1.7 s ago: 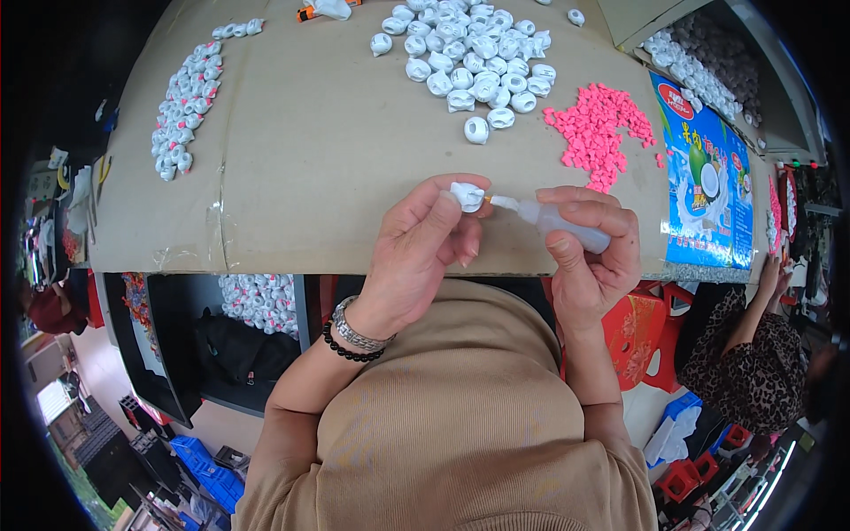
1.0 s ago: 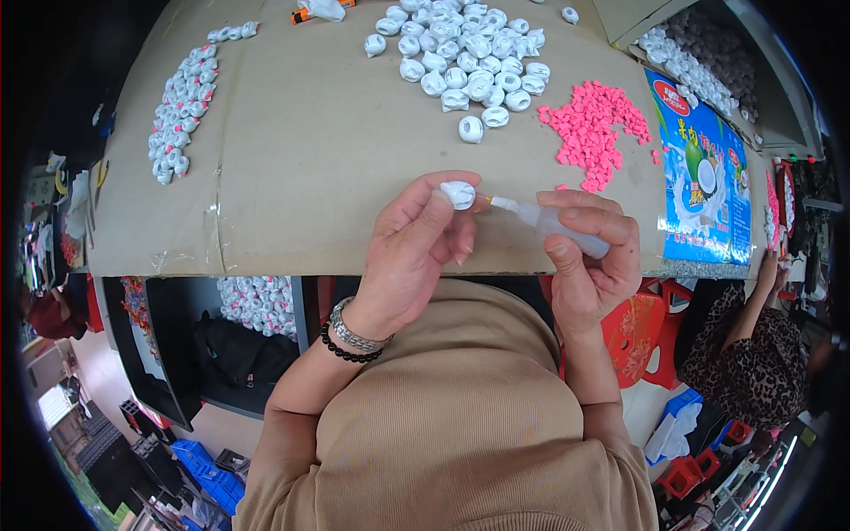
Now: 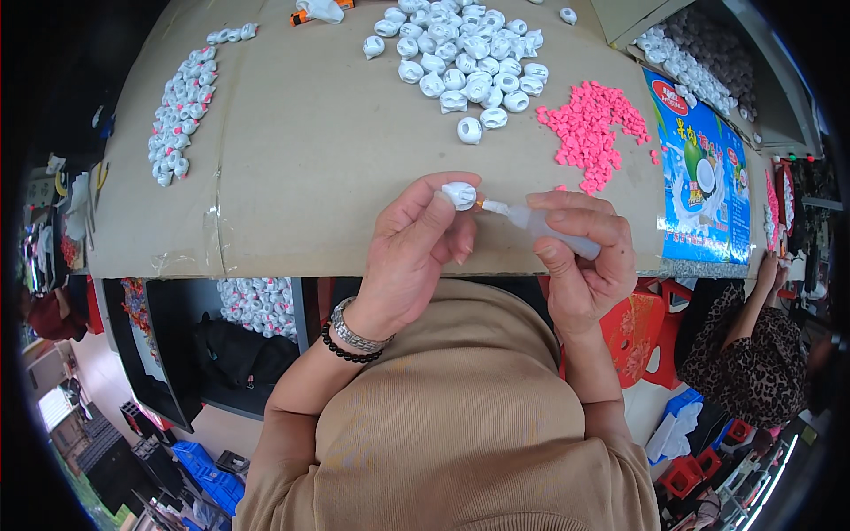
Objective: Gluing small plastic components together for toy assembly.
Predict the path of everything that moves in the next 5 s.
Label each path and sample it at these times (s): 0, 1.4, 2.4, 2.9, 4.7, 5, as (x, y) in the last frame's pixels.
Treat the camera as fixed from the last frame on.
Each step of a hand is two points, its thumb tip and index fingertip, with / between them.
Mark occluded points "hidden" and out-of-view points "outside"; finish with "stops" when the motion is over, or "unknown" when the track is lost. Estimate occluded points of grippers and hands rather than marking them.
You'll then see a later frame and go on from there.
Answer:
translucent glue bottle with needle tip: (552, 228) (590, 203) (565, 205) (544, 228) (613, 201) (619, 213)
white plastic toy body: (460, 196) (464, 206) (447, 198) (471, 214) (205, 97) (205, 97)
tiny pink plastic part: hidden hidden (520, 207) hidden (210, 91) hidden
left hand: (449, 191)/(475, 181) (447, 202)/(474, 192) (438, 201)/(455, 177) (472, 220)/(482, 194) (444, 137)/(431, 73) (490, 137)/(487, 100)
right hand: (535, 234)/(557, 214) (559, 193)/(566, 186) (526, 203)/(534, 191) (482, 226)/(505, 207) (572, 182)/(589, 179) (581, 191)/(595, 192)

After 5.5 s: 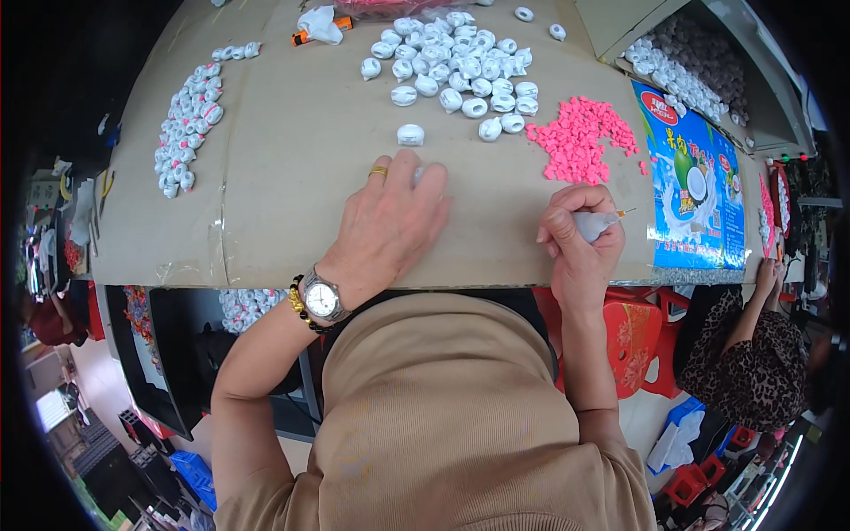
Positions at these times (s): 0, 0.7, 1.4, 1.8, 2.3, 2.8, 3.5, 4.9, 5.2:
translucent glue bottle with needle tip: (592, 224) (552, 220) (545, 224) (548, 222) (534, 231) (530, 231) (535, 230) (579, 199) (533, 229)
white plastic toy body: hidden (440, 218) (478, 218) (446, 208) (440, 207) (442, 209) (439, 207) (448, 210) (452, 213)
white plastic toy body: hidden (464, 240) (476, 255) (446, 245) (443, 242) (445, 244) (442, 242) (447, 244) hidden
white plastic toy body: hidden (454, 268) (461, 275) (434, 265) (432, 264) (434, 266) (431, 265) (437, 266) (445, 264)
tiny pink plastic part: hidden hidden hidden hidden hidden hidden hidden (536, 184) (475, 223)
left hand: (438, 203)/(430, 182) (416, 184)/(469, 216) (474, 210)/(500, 202) (438, 204)/(463, 186) (433, 205)/(460, 190) (435, 205)/(462, 192) (432, 206)/(456, 190) (436, 207)/(464, 195) (450, 218)/(461, 195)
right hand: (550, 209)/(565, 209) (513, 232)/(525, 202) (498, 223)/(504, 203) (526, 229)/(542, 194) (532, 240)/(541, 216) (526, 239)/(534, 218) (531, 238)/(541, 216) (546, 189)/(548, 183) (485, 225)/(488, 217)

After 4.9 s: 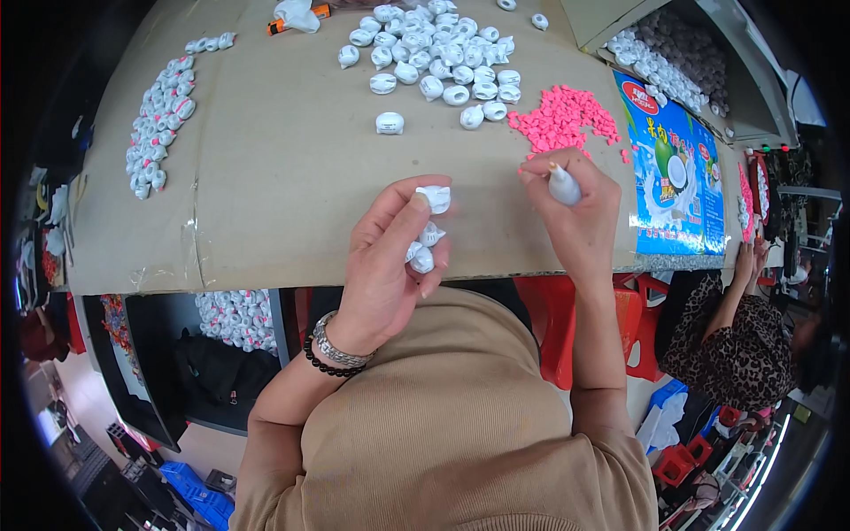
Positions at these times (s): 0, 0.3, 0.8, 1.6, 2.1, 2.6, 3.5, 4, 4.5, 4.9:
translucent glue bottle with needle tip: (563, 186) (519, 217) (516, 222) (536, 213) (539, 197) (539, 200) (571, 222) (549, 232) (542, 232) (540, 232)
white plastic toy body: (433, 199) (438, 201) (447, 208) (380, 181) (227, 106) stops
white plastic toy body: (430, 235) hidden hidden hidden (260, 144) (424, 191) (440, 202) (446, 202) (449, 206) (442, 205)
white plastic toy body: hidden hidden hidden hidden hidden (401, 235) (415, 246) hidden hidden hidden
white plastic toy body: (420, 258) (429, 256) hidden hidden hidden (422, 236) (434, 243) (435, 248) (437, 252) (429, 252)
tiny pink plastic part: (519, 171) (459, 213) (460, 215) hidden hidden hidden hidden hidden hidden hidden
left hand: (418, 196)/(446, 183) (433, 207)/(444, 184) (443, 220)/(451, 190) (386, 183)/(388, 167) (278, 136)/(277, 115) (399, 182)/(442, 176) (415, 189)/(450, 175) (436, 203)/(455, 183) (438, 209)/(456, 188) (435, 210)/(446, 185)
right hand: (530, 177)/(532, 171) (470, 214)/(473, 205) (465, 217)/(481, 205) (482, 214)/(502, 197) (510, 204)/(530, 164) (528, 219)/(550, 176) (585, 236)/(596, 207) (543, 252)/(570, 229) (529, 248)/(559, 229) (529, 248)/(558, 233)

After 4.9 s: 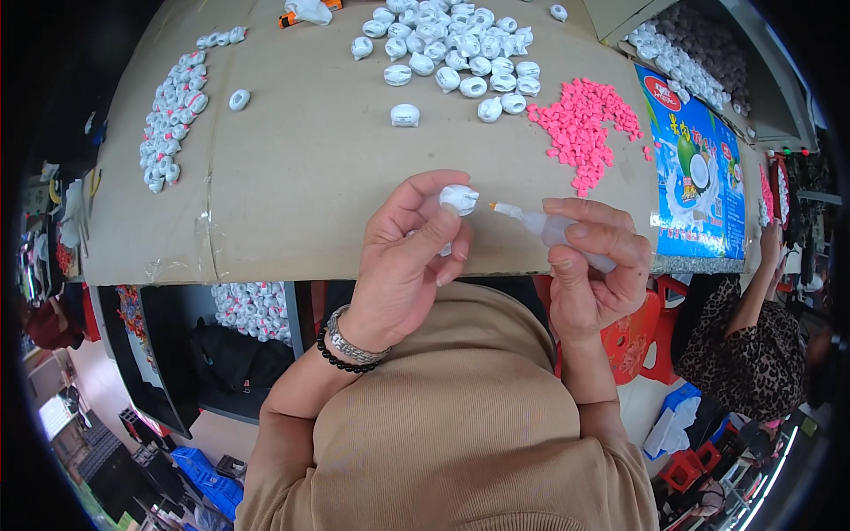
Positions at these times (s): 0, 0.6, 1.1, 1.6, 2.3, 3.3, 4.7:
translucent glue bottle with needle tip: (559, 231) (555, 233) (621, 173) (568, 153) (556, 166) (533, 218) (551, 190)
white plastic toy body: (458, 200) (450, 200) (444, 200) (447, 201) (435, 201) (465, 216) (197, 126)
white plastic toy body: (445, 248) (438, 247) (433, 246) (432, 249) (423, 249) (420, 245) (440, 213)
right hand: (547, 248)/(578, 233) (542, 247)/(572, 231) (598, 175)/(627, 152) (563, 158)/(569, 147) (553, 167)/(549, 158) (475, 219)/(503, 205) (535, 202)/(551, 152)

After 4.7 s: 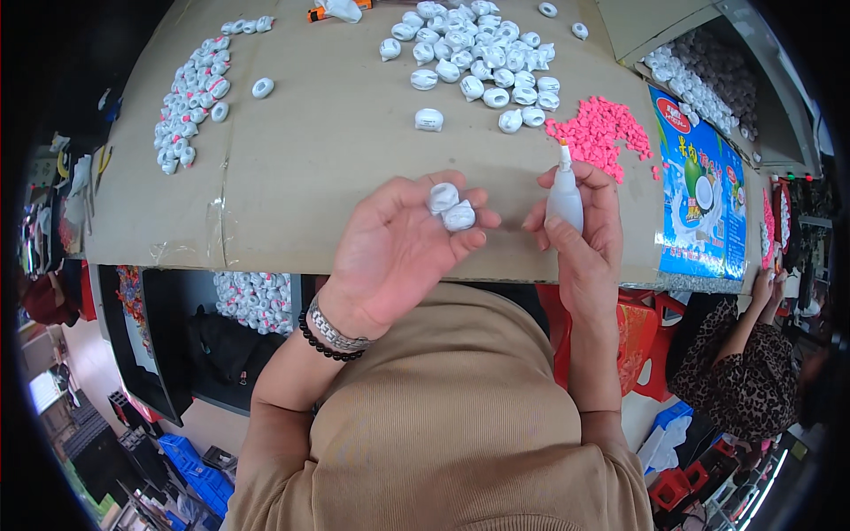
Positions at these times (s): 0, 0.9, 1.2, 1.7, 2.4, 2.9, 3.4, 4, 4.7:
translucent glue bottle with needle tip: (564, 202) (605, 218) (609, 236) (591, 251) (578, 249) (578, 250) (626, 225) (608, 179) (595, 173)
white plastic toy body: (444, 198) (481, 212) (482, 211) (486, 208) (489, 216) (483, 214) (474, 207) (450, 219) (449, 220)
white plastic toy body: (458, 216) (470, 252) (469, 251) (472, 254) hidden hidden hidden (441, 251) (437, 254)
left hand: (420, 169)/(468, 178) (461, 200)/(498, 197) (463, 200)/(496, 195) (481, 214)/(491, 193) (490, 226)/(495, 199) (487, 228)/(484, 197) (474, 218)/(478, 194) (443, 221)/(456, 204) (443, 224)/(455, 210)
right hand: (548, 212)/(566, 165) (622, 226)/(627, 199) (620, 243)/(632, 217) (587, 266)/(615, 245) (569, 265)/(599, 246) (565, 263)/(598, 245) (608, 233)/(644, 214) (594, 181)/(600, 168) (585, 177)/(584, 161)

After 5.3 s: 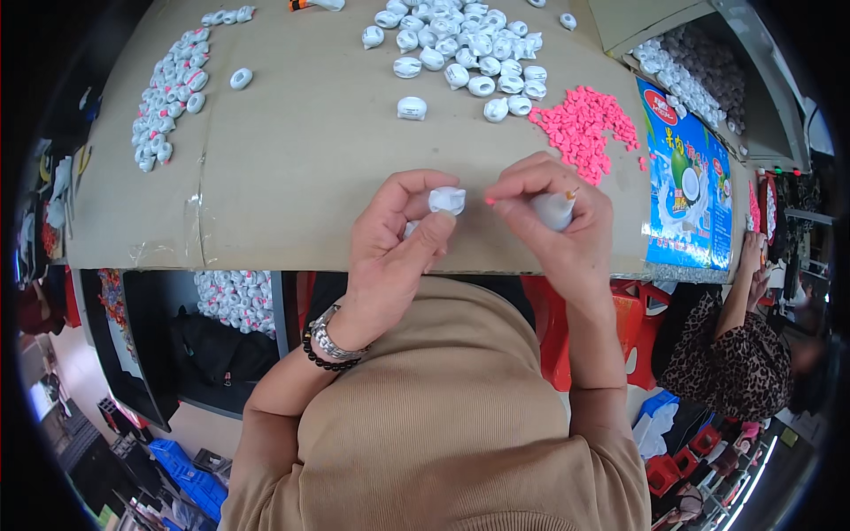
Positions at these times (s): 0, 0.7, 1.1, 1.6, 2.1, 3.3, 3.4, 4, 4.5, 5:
translucent glue bottle with needle tip: (554, 210) (534, 231) (526, 239) (525, 231) (521, 234) (551, 219) (563, 215) (558, 188) (585, 213) (564, 239)
white plastic toy body: (446, 200) (460, 214) (458, 214) (459, 209) (456, 209) (390, 180) (328, 147) (236, 95) stops
white plastic toy body: (410, 230) (420, 235) hidden hidden hidden hidden hidden (398, 167) (453, 199) (456, 203)
tiny pink plastic part: (489, 200) (471, 218) (467, 220) (463, 216) (464, 214) hidden hidden hidden hidden hidden
left hand: (446, 211)/(450, 183) (457, 225)/(462, 196) (453, 218)/(461, 195) (453, 216)/(460, 189) (450, 215)/(455, 187) (395, 183)/(400, 170) (334, 153)/(335, 139) (390, 171)/(405, 140) (441, 202)/(458, 164) (454, 210)/(465, 176)
right hand: (507, 203)/(501, 188) (484, 216)/(495, 210) (476, 217)/(488, 213) (473, 212)/(488, 203) (468, 214)/(482, 202) (496, 214)/(535, 187) (516, 207)/(553, 176) (538, 199)/(558, 155) (572, 224)/(600, 199) (554, 255)/(583, 233)

